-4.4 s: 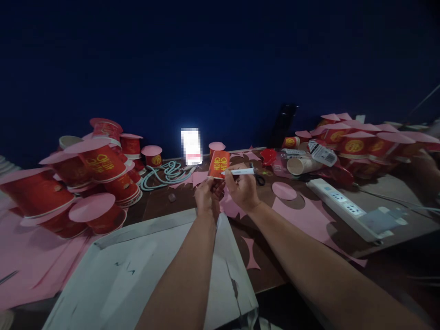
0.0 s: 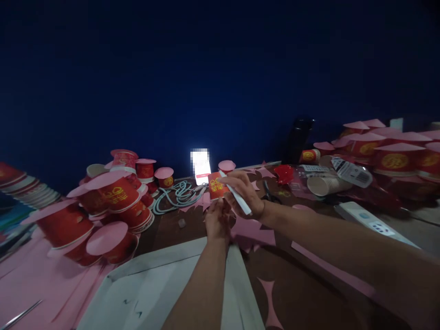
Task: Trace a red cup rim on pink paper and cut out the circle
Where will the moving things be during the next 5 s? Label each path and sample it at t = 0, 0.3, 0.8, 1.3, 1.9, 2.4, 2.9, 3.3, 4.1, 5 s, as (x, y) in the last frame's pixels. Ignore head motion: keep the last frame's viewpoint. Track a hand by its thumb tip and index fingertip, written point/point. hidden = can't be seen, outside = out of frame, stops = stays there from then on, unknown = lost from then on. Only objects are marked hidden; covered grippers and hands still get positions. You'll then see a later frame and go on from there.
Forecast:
white pen: (236, 195) (242, 202) (243, 205) (243, 204) (241, 204) (241, 201) (242, 196) (243, 195) stops
right hand: (227, 195)/(219, 182) (234, 197)/(229, 184) (232, 203)/(226, 198) (231, 202)/(225, 199) (229, 203)/(225, 201) (229, 202)/(225, 199) (231, 199)/(226, 196) (232, 199)/(227, 196) (233, 197)/(229, 196) (233, 197)/(231, 194)

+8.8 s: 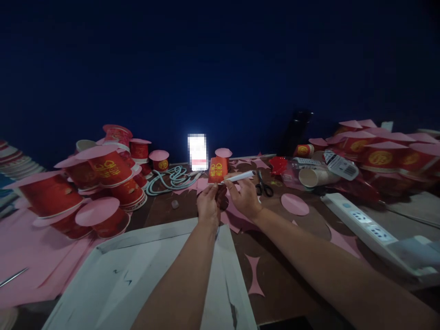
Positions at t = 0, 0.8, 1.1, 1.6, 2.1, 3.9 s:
right hand: (227, 182)/(225, 179) (229, 178)/(226, 178) (230, 177)/(227, 177) (230, 177)/(227, 176) (230, 177)/(227, 177) (236, 174)/(233, 170)

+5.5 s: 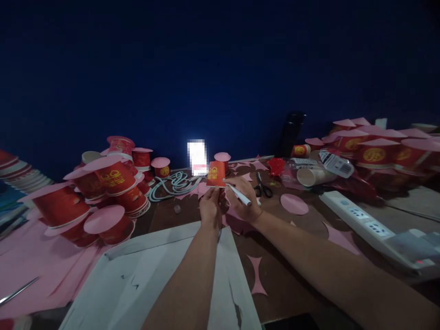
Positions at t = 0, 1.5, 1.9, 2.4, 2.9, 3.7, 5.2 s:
white pen: (239, 194) (237, 188) (236, 188) (236, 185) (236, 185) stops

